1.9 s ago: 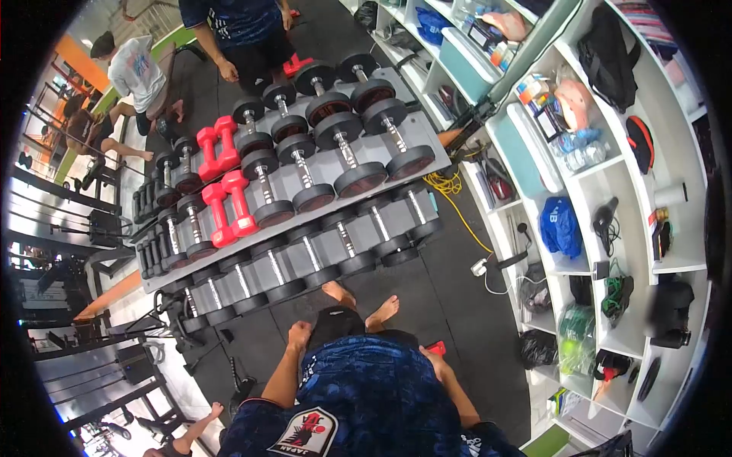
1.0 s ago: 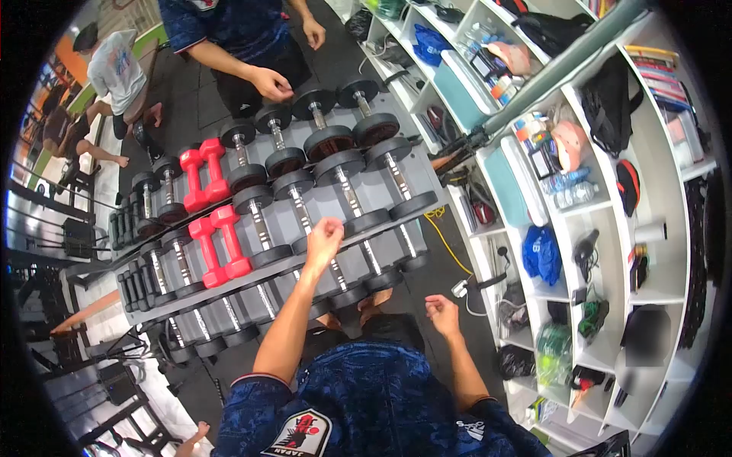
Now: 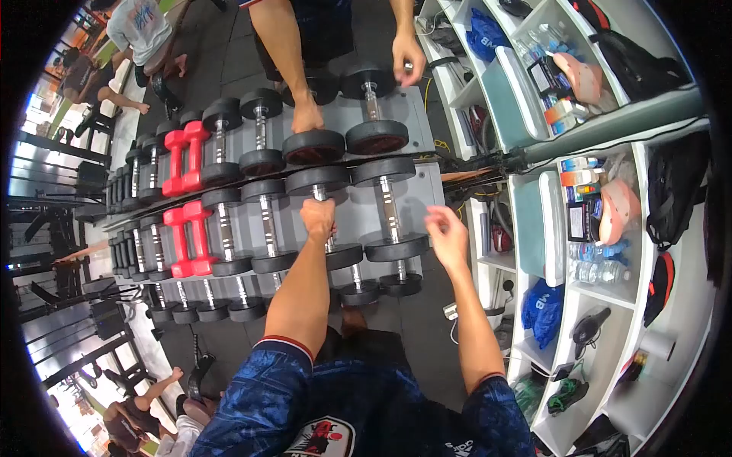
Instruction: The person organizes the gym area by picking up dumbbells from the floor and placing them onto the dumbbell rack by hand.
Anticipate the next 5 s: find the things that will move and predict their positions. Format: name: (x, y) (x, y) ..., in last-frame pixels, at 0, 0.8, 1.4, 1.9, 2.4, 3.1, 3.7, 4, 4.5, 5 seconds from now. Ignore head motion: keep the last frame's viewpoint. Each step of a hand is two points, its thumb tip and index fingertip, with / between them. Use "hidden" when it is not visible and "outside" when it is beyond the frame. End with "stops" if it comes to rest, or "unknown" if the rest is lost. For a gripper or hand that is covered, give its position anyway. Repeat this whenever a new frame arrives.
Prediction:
black 7.5 kg dumbbell: (325, 219) (326, 217) (324, 220) (323, 217) (349, 279) (266, 341) (225, 352) (229, 363) (234, 388) (264, 410)
black 7.5 kg dumbbell: (390, 211) (387, 209) (422, 292) (438, 389) (406, 405) (369, 412) (302, 436) (278, 432) (260, 432) (273, 438)
left hand: (330, 199)/(328, 210) (324, 203)/(326, 208) (327, 203)/(328, 208) (328, 205)/(327, 208) (363, 269)/(357, 272) (278, 334)/(269, 340) (235, 348)/(230, 351) (235, 358)/(230, 361) (241, 382)/(235, 379) (266, 401)/(261, 399)
right hand: (427, 220)/(431, 210) (367, 194)/(379, 202) (411, 290)/(413, 289) (436, 380)/(435, 381) (400, 403)/(397, 403) (366, 416)/(364, 417) (300, 439)/(306, 437) (275, 440)/(280, 438) (258, 446)/(257, 445) (275, 450)/(280, 451)

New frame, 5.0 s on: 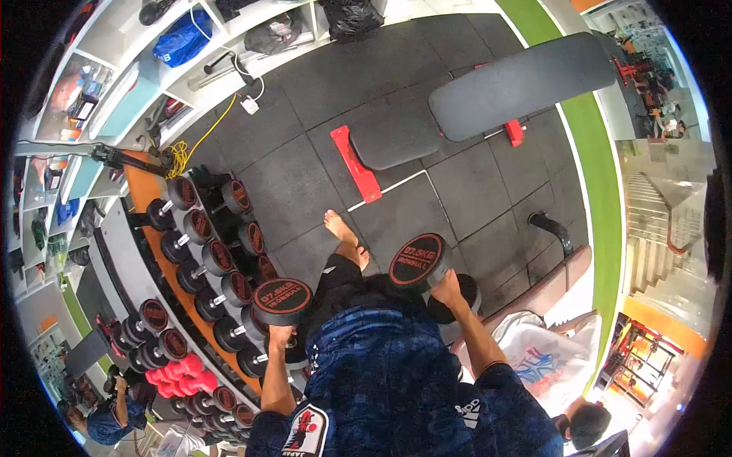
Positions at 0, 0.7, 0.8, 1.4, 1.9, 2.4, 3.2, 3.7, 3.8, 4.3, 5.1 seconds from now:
black 7.5 kg dumbbell: (286, 321) (370, 232) (384, 226) (404, 215) (408, 205) (408, 204) (381, 218) hidden hidden hidden hidden
black 7.5 kg dumbbell: (432, 275) (431, 236) (429, 232) (433, 208) (434, 199) (434, 196) (435, 197) (435, 197) (435, 197) hidden hidden
left hand: (290, 314)/(292, 319) (372, 234)/(371, 235) (384, 226)/(385, 230) (405, 210)/(405, 211) (409, 200)/(410, 203) (412, 202)/(399, 203) (328, 238)/(327, 239) (299, 300)/(299, 299) (297, 310)/(297, 309) (264, 333)/(264, 332) (161, 357)/(163, 364)
right hand: (425, 282)/(433, 272) (427, 218)/(428, 219) (424, 219)/(427, 223) (424, 200)/(426, 203) (426, 192)/(429, 196) (427, 195)/(431, 191) (408, 226)/(406, 225) (382, 236)/(379, 234) (371, 244)/(369, 243) (299, 277)/(297, 275) (150, 344)/(140, 345)

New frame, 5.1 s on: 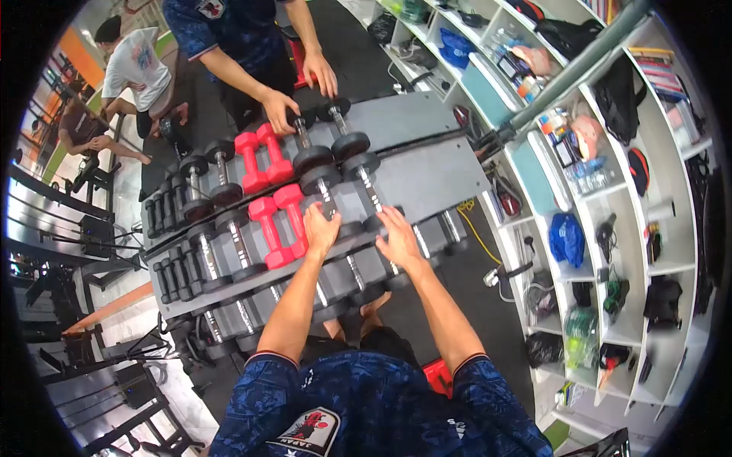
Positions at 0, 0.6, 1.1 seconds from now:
left hand: (335, 214)/(318, 205) (331, 196)/(314, 195) (329, 190)/(330, 197)
right hand: (381, 237)/(381, 215) (369, 199)/(376, 178) (351, 181)/(362, 186)

